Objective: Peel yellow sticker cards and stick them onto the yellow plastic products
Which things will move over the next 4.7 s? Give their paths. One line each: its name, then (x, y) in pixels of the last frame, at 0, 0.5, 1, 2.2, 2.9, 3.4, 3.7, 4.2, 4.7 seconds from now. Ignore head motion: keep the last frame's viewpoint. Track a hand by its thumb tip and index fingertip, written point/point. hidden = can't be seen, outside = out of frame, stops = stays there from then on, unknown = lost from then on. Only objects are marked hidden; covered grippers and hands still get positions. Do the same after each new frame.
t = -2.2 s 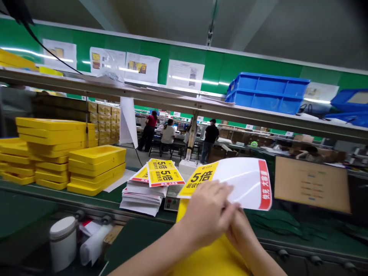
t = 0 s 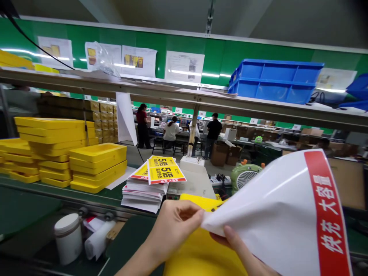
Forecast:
yellow sticker card: hidden (120, 167) (107, 170) (220, 250) stops
white backing sheet with red strip: hidden (216, 182) hidden (184, 191) stops
left hand: (204, 213)/(207, 218) (93, 176)/(93, 170) (149, 187)/(151, 183) (191, 248)/(184, 232) (191, 247)/(185, 234) (191, 248)/(186, 240) (191, 247)/(186, 240) (192, 247)/(187, 235) (191, 247)/(187, 237)

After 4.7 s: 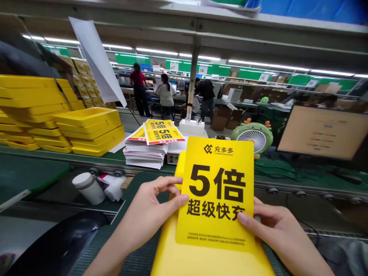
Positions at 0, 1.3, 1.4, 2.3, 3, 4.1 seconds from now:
left hand: (188, 193)/(183, 185) (174, 181)/(173, 173) (171, 184)/(170, 169) (184, 199)/(180, 193) (184, 200)/(180, 194) (183, 201)/(178, 198)

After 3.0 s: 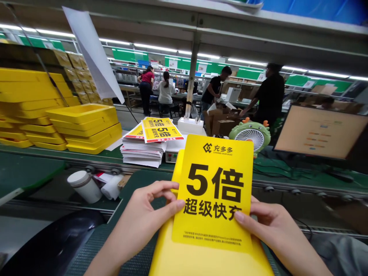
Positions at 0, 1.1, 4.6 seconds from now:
right hand: (235, 213)/(224, 205) (234, 216)/(224, 213) unknown

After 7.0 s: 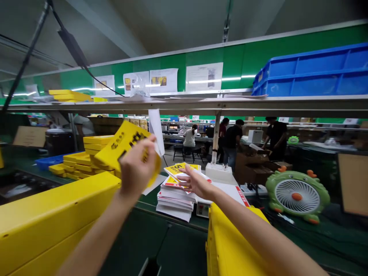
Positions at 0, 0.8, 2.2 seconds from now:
yellow sticker card: (128, 150) (305, 244) (277, 264)
sticker sheet with red strip: (185, 172) (198, 180) (198, 180)
left hand: (154, 147)/(155, 148) (274, 251)/(255, 220) (250, 265)/(235, 235)
right hand: (186, 166)/(178, 171) outside/(349, 230) outside/(308, 250)

